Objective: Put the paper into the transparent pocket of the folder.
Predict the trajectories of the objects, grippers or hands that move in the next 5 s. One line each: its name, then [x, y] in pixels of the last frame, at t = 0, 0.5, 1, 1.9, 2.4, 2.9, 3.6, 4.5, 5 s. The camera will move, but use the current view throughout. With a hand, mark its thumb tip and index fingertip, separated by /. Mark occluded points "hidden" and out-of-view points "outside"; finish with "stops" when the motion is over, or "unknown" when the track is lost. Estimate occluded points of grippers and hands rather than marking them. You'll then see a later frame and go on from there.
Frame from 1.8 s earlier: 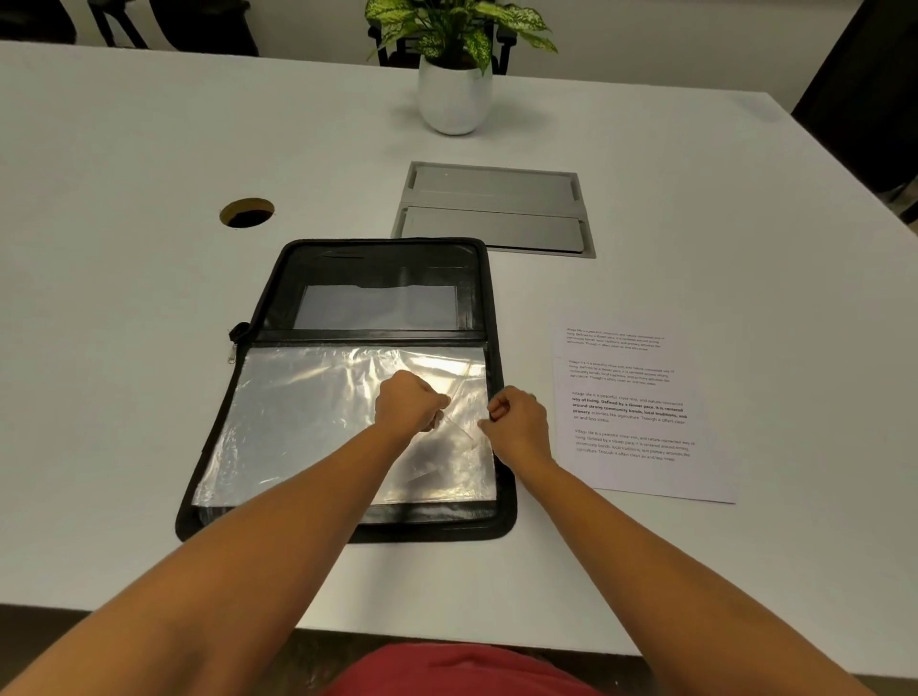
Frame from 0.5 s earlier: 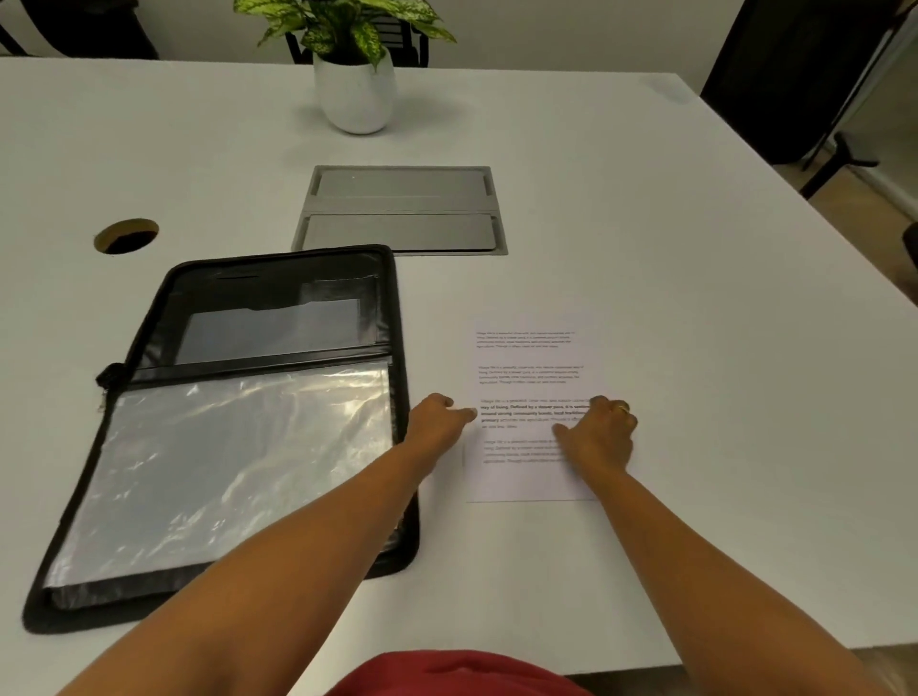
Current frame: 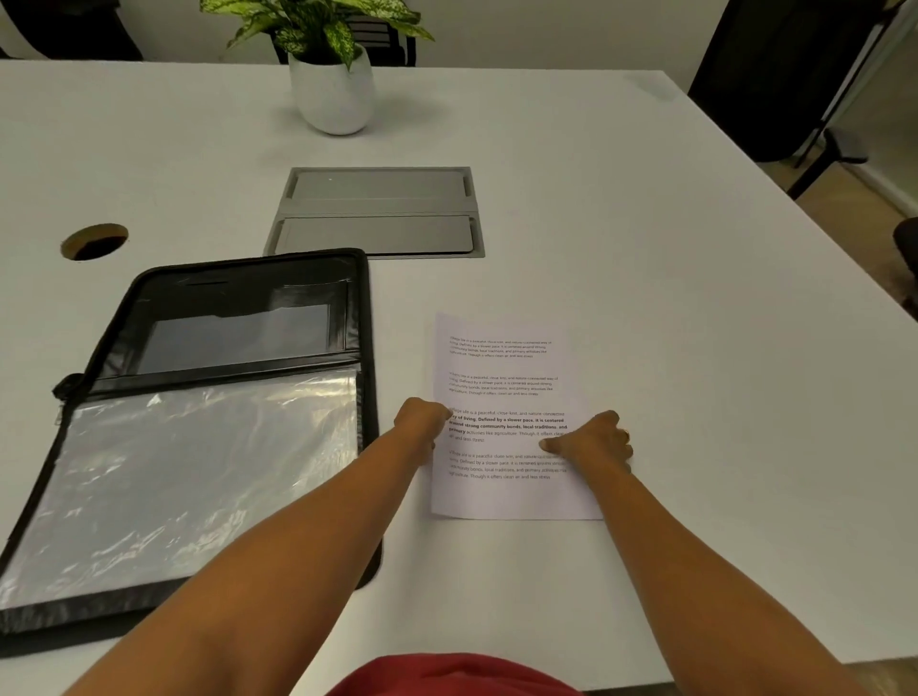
white printed paper sheet: [511, 416] [508, 414] [462, 393] [458, 379] [436, 375] [417, 380] [408, 394] [385, 428] [382, 416]
left hand: [454, 415]/[439, 417] [440, 418]/[440, 415] [377, 413]/[373, 403] [301, 438]/[305, 447] [289, 435]/[286, 449] [295, 425]/[300, 422] [336, 480]/[344, 474] [333, 500]/[342, 498] [332, 508]/[342, 502]
right hand: [540, 442]/[601, 427] [556, 430]/[572, 423] [521, 416]/[524, 396] [511, 414]/[519, 394] [493, 405]/[502, 385] [457, 415]/[461, 397] [437, 436]/[443, 419] [410, 457]/[431, 443] [408, 435]/[429, 423]

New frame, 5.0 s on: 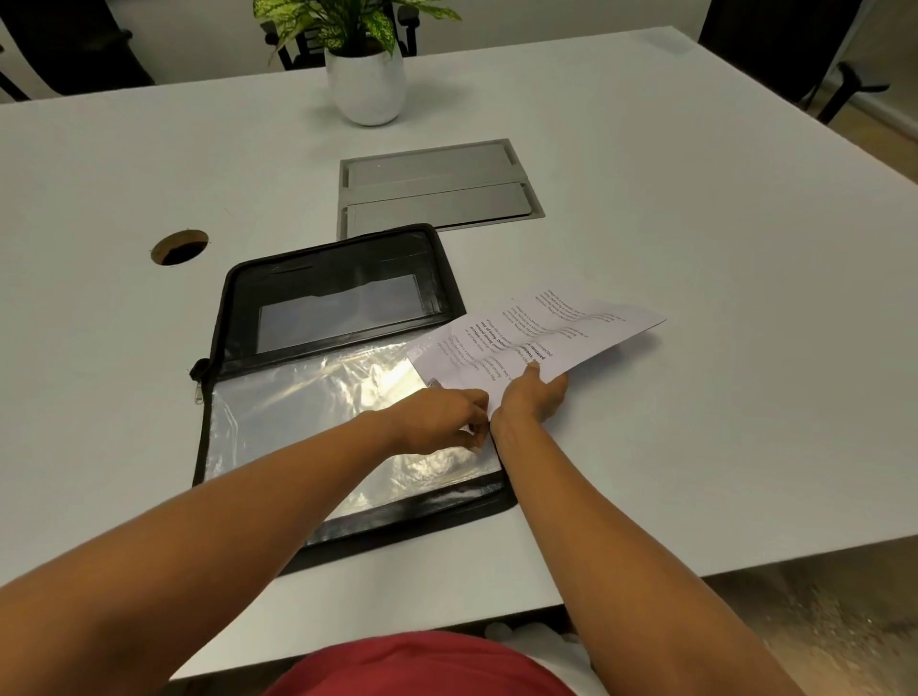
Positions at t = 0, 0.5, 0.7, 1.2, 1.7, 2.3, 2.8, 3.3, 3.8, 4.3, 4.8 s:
white printed paper sheet: [519, 346] [524, 351] [521, 352] [521, 352] [520, 352] [542, 353] [509, 372] [485, 383] [454, 392] [359, 419] [321, 427]
left hand: [478, 438]/[482, 434] [481, 423]/[485, 424] [476, 430]/[482, 431] [486, 423]/[486, 409] [477, 431]/[491, 418] [479, 426]/[486, 421] [476, 437]/[458, 383] [469, 442]/[442, 384] [472, 439]/[440, 380] [474, 444]/[444, 388] [470, 453]/[438, 380]
right hand: [534, 367]/[547, 357] [531, 390]/[542, 381] [535, 387]/[542, 382] [534, 386]/[542, 381] [516, 399]/[520, 381] [513, 411]/[529, 389] [500, 417]/[511, 403] [566, 416]/[570, 404] [557, 387]/[556, 371] [473, 383]/[471, 402] [444, 394]/[444, 405]

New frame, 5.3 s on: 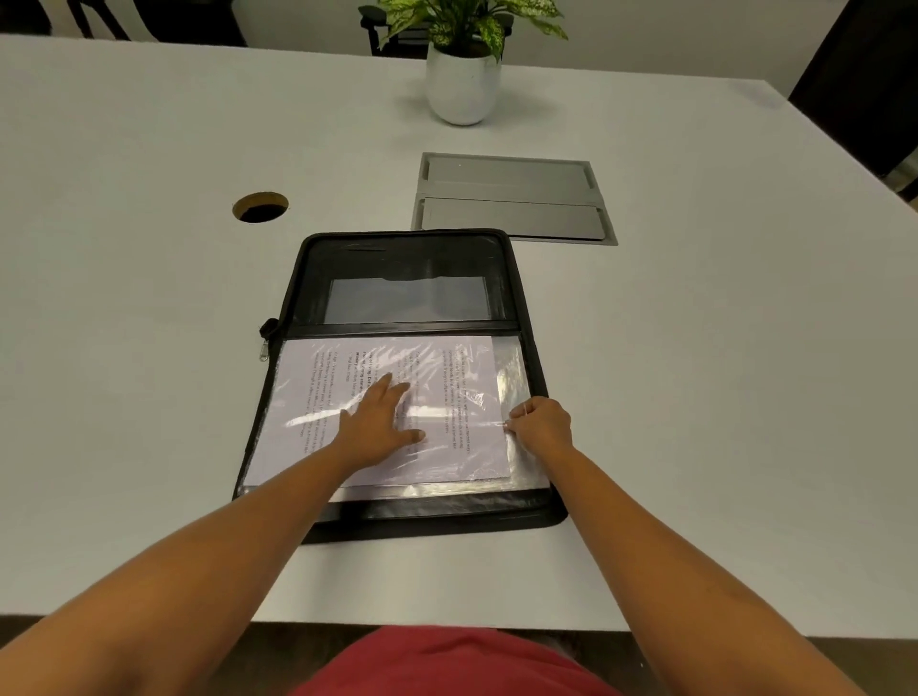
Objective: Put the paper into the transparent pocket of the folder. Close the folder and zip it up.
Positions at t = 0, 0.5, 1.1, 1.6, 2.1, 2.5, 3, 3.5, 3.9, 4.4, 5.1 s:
white printed paper sheet: [382, 409] [391, 408] [390, 414] [411, 411] [461, 396] [510, 386] [527, 376] [506, 376] stops
black zip folder with blue stripe: [404, 356] [405, 355] [402, 354] [413, 346] [412, 348] [425, 370] [438, 379] [424, 370] [423, 373] [421, 372] [511, 356]
left hand: [425, 429]/[406, 378] [364, 401]/[346, 358] [373, 363]/[358, 322] [375, 340]/[360, 319] [394, 364]/[362, 376] [446, 386]/[421, 407] [433, 383]/[433, 399] [307, 409]/[251, 403] [282, 410]/[243, 417] [215, 330]/[193, 366] [488, 408]/[487, 389]
right hand: [513, 420]/[511, 417] [522, 443]/[546, 445] [523, 448]/[557, 449] [555, 407]/[569, 396] [562, 307]/[553, 285] [560, 359]/[572, 340] [605, 393]/[625, 377] [592, 407]/[601, 386] [569, 420]/[598, 394] [572, 418]/[605, 388] [608, 339]/[605, 311]

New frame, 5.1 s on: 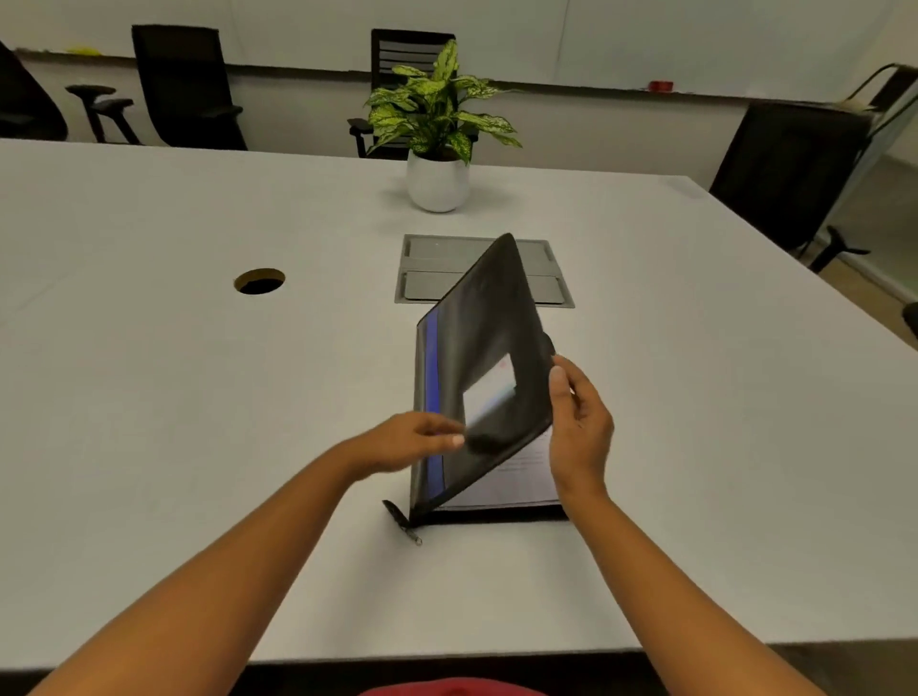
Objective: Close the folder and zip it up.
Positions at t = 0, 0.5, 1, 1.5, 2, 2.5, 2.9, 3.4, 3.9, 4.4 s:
black zip folder with blue stripe: [483, 395] [501, 419] [502, 416] [501, 418] [500, 416] [498, 417] [501, 416] [507, 413] stops
left hand: [465, 436]/[464, 424] [406, 527]/[408, 510] [403, 539]/[397, 538] [402, 538]/[393, 540] [397, 530]/[380, 531] [398, 527]/[387, 525] [433, 504]/[431, 476] [478, 515]/[462, 454] [476, 520]/[463, 456] [496, 480]/[459, 466]
right hand: [555, 370]/[553, 351] [565, 491]/[588, 470] [422, 532]/[433, 511] [417, 529]/[428, 533] [478, 513]/[489, 531] [541, 512]/[551, 536] [539, 520]/[554, 547] [589, 517]/[604, 543] [609, 478]/[635, 491] [599, 452]/[612, 464]

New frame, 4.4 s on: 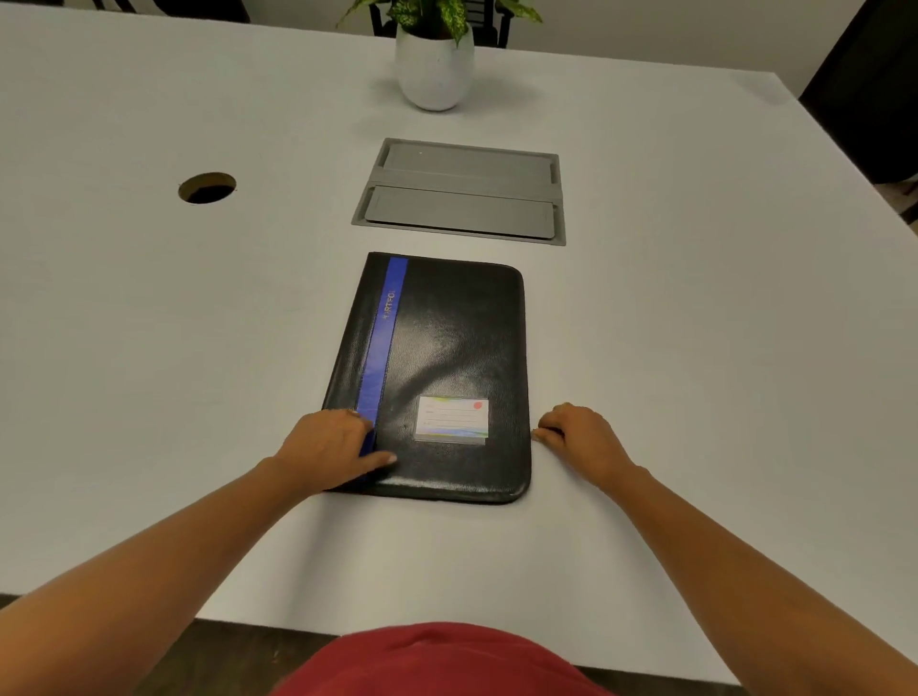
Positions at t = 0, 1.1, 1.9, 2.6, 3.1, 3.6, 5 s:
left hand: [396, 452]/[368, 428] [424, 373]/[396, 347] [418, 368]/[393, 357] [410, 315]/[387, 302] [409, 319]/[388, 309] stops
right hand: [533, 430]/[549, 444] [533, 349]/[539, 354] [530, 303]/[530, 314] [529, 278]/[536, 276] [497, 248]/[493, 248] [452, 243]/[446, 237] [444, 238]/[445, 219]

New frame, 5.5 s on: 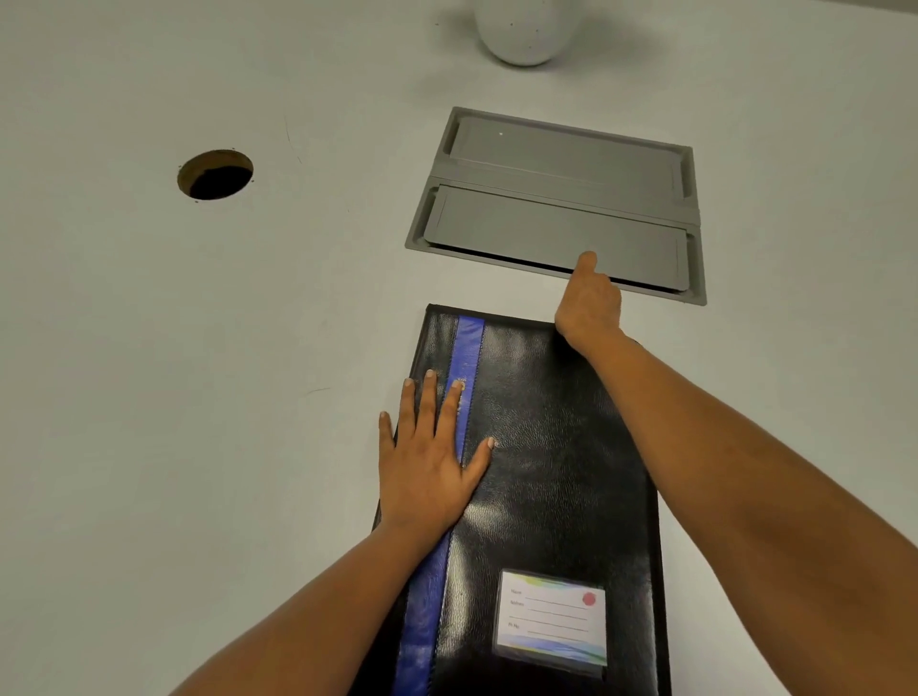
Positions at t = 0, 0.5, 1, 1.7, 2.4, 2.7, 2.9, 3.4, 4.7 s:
left hand: [485, 435]/[451, 387] [474, 412]/[421, 360] [487, 424]/[418, 363] [489, 414]/[419, 360] [462, 314]/[461, 314] [458, 315]/[458, 319] [459, 314]/[459, 319] [458, 319]/[430, 272] [472, 451]/[451, 391]
right hand: [577, 304]/[579, 267] [596, 300]/[603, 262] [524, 285]/[536, 245] [566, 309]/[578, 284] [604, 309]/[595, 312] [593, 309]/[582, 309] [531, 301]/[534, 286] [444, 287]/[468, 275] [499, 446]/[534, 397]

